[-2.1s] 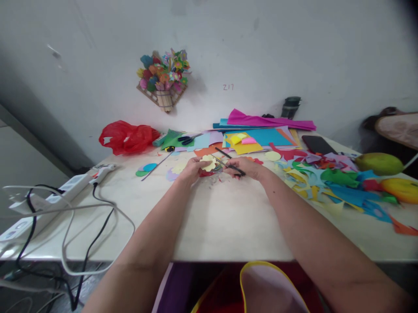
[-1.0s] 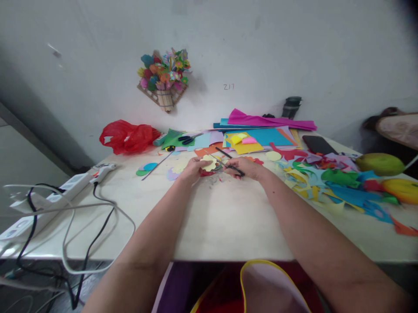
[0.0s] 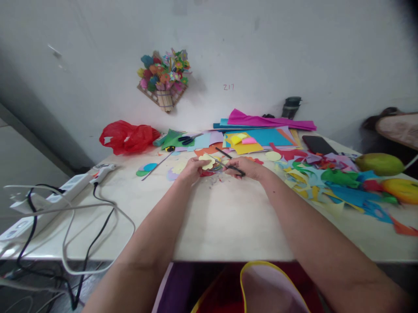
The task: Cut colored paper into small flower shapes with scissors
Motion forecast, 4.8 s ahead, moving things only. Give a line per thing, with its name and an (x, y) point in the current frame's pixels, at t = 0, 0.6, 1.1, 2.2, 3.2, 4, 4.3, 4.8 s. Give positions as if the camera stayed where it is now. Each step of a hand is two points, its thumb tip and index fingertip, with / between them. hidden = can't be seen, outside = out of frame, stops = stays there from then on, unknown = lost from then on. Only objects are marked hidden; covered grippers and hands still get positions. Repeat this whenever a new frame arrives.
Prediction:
pale yellow paper flower: (207, 162) (208, 162) (208, 162) (210, 161) (214, 163) stops

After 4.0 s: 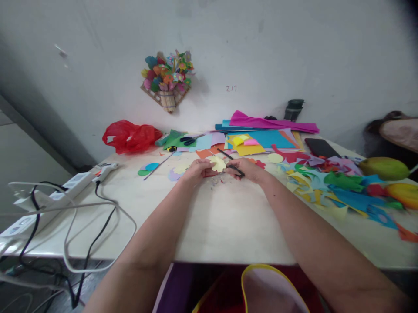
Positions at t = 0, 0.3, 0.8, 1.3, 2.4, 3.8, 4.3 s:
pale yellow paper flower: (217, 164) (218, 163) (218, 162) (215, 160) (215, 163) (216, 167) (214, 180)

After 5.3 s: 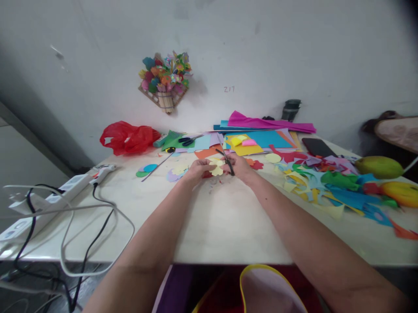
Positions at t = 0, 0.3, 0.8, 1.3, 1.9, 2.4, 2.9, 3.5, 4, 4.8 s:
left hand: (219, 167)/(213, 167) (216, 163)/(212, 165) (214, 163)/(209, 166) (214, 164)/(210, 166) (214, 164)/(210, 165) (214, 163)/(210, 165) stops
right hand: (218, 167)/(222, 160) (220, 166)/(224, 168) (222, 170)/(227, 173) (222, 171)/(228, 174) (220, 172)/(226, 175) (221, 172)/(224, 174) stops

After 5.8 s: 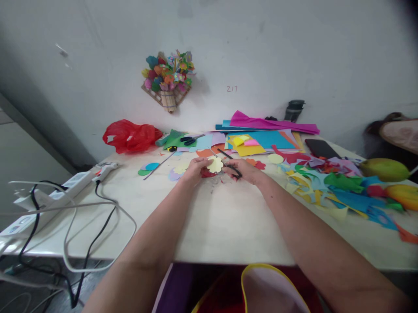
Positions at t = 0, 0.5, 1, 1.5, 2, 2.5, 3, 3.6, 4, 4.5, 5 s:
left hand: (214, 160)/(209, 165) (214, 161)/(209, 165) (214, 162)/(209, 165) (214, 161)/(208, 164) (214, 160)/(212, 160) (216, 159)/(214, 159) (216, 158)/(212, 158) stops

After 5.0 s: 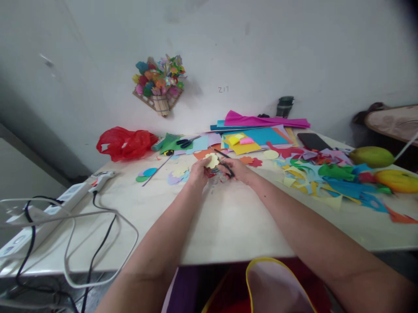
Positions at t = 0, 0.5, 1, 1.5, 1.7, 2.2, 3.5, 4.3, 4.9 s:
left hand: (212, 156)/(209, 157) (212, 156)/(209, 157) (212, 157)/(208, 158) (211, 157)/(208, 157) (211, 157)/(208, 157) (211, 158)/(209, 158) (215, 157)/(212, 158) (218, 161)/(211, 168) unknown
right hand: (214, 168)/(219, 168) (215, 168)/(219, 168) (215, 169)/(217, 168) (214, 169)/(218, 168) (214, 169)/(217, 168) (215, 169)/(218, 170) (214, 168)/(219, 169) (222, 168)/(228, 172) (222, 172)/(227, 173)

